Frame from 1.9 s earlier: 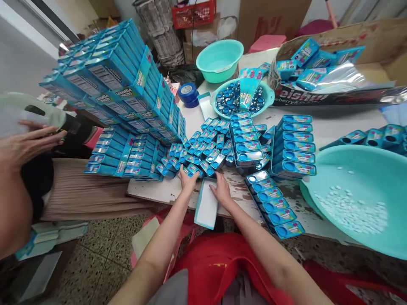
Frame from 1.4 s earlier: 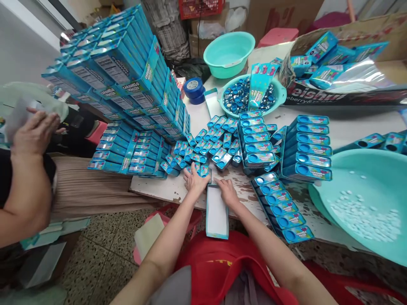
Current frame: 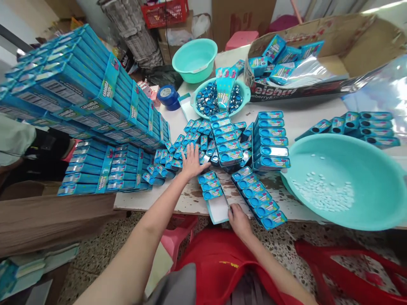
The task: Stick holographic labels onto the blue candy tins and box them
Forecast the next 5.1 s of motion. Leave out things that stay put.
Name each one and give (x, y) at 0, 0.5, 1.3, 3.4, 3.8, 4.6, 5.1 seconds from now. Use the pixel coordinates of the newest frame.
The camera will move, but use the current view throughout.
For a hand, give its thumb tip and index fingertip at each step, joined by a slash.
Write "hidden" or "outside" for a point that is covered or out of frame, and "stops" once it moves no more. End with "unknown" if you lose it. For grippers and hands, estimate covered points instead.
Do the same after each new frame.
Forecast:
blue cardboard display tray: (216, 203) (218, 209) (215, 204) (213, 188) stops
blue cardboard display tray: hidden hidden hidden (218, 56) (178, 56) (189, 198) (188, 197)
blue cardboard display tray: hidden hidden hidden (226, 59) (229, 75) (229, 94) (229, 94)
blue cardboard display tray: hidden hidden hidden (234, 62) (249, 76) (239, 94) (239, 94)
bunch of blue candy tins: (193, 153) (195, 155) (193, 164) (217, 196) stops
pair of blue candy tins: hidden hidden hidden hidden hidden (149, 178) (155, 172)
left hand: (209, 164)/(198, 147) (210, 166)/(203, 149) (197, 178)/(189, 148) (232, 73)/(224, 79) (177, 82)/(181, 104) (165, 180)/(150, 178) (165, 172)/(149, 167)
right hand: (230, 210)/(229, 210) (234, 216)/(232, 216) (229, 207)/(227, 208) (249, 142)/(271, 121) (215, 86)/(211, 82) (226, 94)/(222, 89) (194, 217)/(195, 205)

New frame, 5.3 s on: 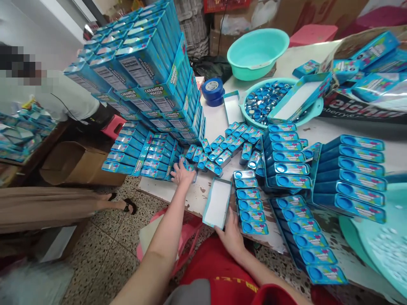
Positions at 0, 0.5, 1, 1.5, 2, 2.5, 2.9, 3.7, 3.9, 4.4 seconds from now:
blue cardboard display tray: (217, 203) (216, 205) (217, 208) (219, 215) (218, 215) (219, 215) (220, 214) (218, 211) (216, 205) (216, 203)
pair of blue candy tins: (187, 168) (189, 187) (218, 188) (223, 188) stops
pair of blue candy tins: hidden hidden hidden (211, 169) (205, 166) (196, 181) (227, 213) (226, 202) stops
pair of blue candy tins: hidden hidden hidden hidden hidden (196, 154) (196, 154) (193, 156) (201, 200) (219, 215)
left hand: (194, 171)/(182, 159) (194, 186)/(182, 171) (220, 192)/(221, 173) (216, 176)/(205, 156) (208, 171)/(197, 159) (197, 185)/(185, 162) (222, 219)/(225, 201) (196, 160)/(182, 143) (198, 209)/(195, 181) (219, 224)/(222, 206)
right hand: (218, 224)/(227, 206) (225, 219)/(224, 206) (231, 219)/(227, 212) (235, 229)/(229, 220) (234, 228)/(229, 221) (234, 229)/(230, 221) (233, 228)/(230, 219) (231, 225)/(227, 218) (228, 216)/(225, 206) (227, 221)/(225, 209)

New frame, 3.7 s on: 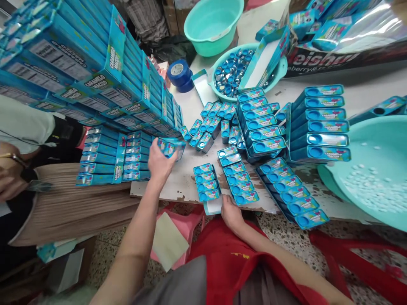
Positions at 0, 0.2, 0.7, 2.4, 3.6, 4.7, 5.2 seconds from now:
blue cardboard display tray: (209, 195) (205, 189) (203, 187) (210, 182) stops
blue cardboard display tray: (262, 64) (262, 64) (262, 64) (274, 12) (229, 171) (237, 183) (233, 178)
blue cardboard display tray: (274, 64) (274, 64) (274, 64) (280, 20) (246, 76) stops
pair of blue candy tins: (170, 148) (185, 189) (211, 198) stops
pair of blue candy tins: hidden hidden hidden hidden (201, 140) (218, 151) (229, 148)
left hand: (175, 152)/(155, 138) (185, 198)/(176, 172) (213, 206)/(211, 190) (269, 55)/(263, 63) (246, 179)/(241, 172) (217, 156)/(207, 132) (218, 128)/(208, 116)
right hand: (226, 204)/(222, 199) (221, 197)/(217, 188) (221, 201)/(218, 191) (278, 193)/(269, 181) (301, 49)/(294, 47) (257, 186)/(250, 179) (256, 186)/(250, 181)

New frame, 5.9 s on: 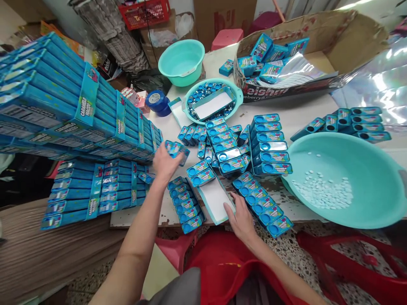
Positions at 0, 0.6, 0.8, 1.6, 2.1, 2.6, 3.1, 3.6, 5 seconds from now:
blue cardboard display tray: (213, 197) (215, 199) (214, 199) (213, 200) (214, 198) (207, 193) (205, 192) (207, 198) (209, 191)
pair of blue candy tins: (176, 152) (214, 192) (211, 189) (209, 190) stops
pair of blue candy tins: hidden (177, 157) (177, 157) (175, 151) (182, 155) (222, 214) (224, 207) (216, 213) (215, 209)
left hand: (180, 154)/(163, 142) (213, 198)/(206, 176) (219, 197)/(219, 179) (182, 151)/(162, 148) (185, 155)/(171, 143) (225, 222)/(217, 194) (244, 222)/(234, 190) (185, 120)/(188, 112) (196, 192)/(213, 184)
right hand: (226, 205)/(230, 194) (214, 216)/(230, 197) (213, 216)/(229, 197) (212, 216)/(229, 197) (212, 221)/(235, 196) (218, 217)/(234, 198) (224, 215)/(233, 200) (213, 220)/(232, 199) unknown

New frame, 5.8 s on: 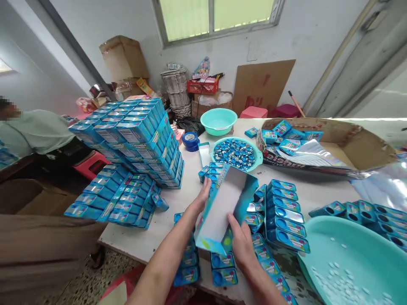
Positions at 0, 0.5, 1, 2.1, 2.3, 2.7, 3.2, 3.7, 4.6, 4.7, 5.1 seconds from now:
blue cardboard display tray: (219, 205) (221, 187) stops
blue cardboard display tray: (226, 209) (243, 242) (267, 287) (275, 280) stops
blue cardboard display tray: (205, 155) (205, 155) hidden (201, 226) (182, 194) (189, 188) stops
blue cardboard display tray: hidden hidden hidden (256, 264) (252, 281) (221, 267) (222, 260) (219, 255) (222, 264) (221, 261) (223, 261)
pair of blue candy tins: (218, 181) (220, 167) stops
pair of blue candy tins: (220, 198) (221, 181) stops
pair of blue candy tins: (221, 219) (221, 197) stops
pair of blue candy tins: hidden hidden hidden (206, 174) (206, 174) (206, 174) (209, 171) (205, 171) (222, 222) stops

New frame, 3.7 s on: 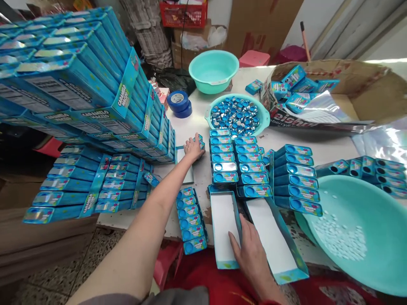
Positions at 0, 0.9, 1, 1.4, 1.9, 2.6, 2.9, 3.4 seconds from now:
blue cardboard display tray: (225, 227) (228, 233) (227, 230) (229, 232) (229, 233) (229, 233) (236, 243) (236, 243)
pair of blue candy tins: (200, 142) (228, 199) stops
blue candy tin: (151, 179) (151, 179) (151, 179) (156, 180) (167, 198) (233, 215) (232, 222) (232, 222)
left hand: (204, 151)/(196, 134) (235, 212)/(228, 188) (235, 209)/(230, 184) (171, 187)/(157, 179) (169, 207)/(159, 190) (224, 218)/(243, 209) (161, 289)/(109, 253) outside/(112, 300)
right hand: (232, 231)/(238, 215) (249, 233)/(243, 231) (249, 233)/(242, 232) (241, 237)/(245, 224) (240, 262)/(239, 252) (240, 257)/(241, 262) (247, 304)/(241, 248) outside/(214, 267)

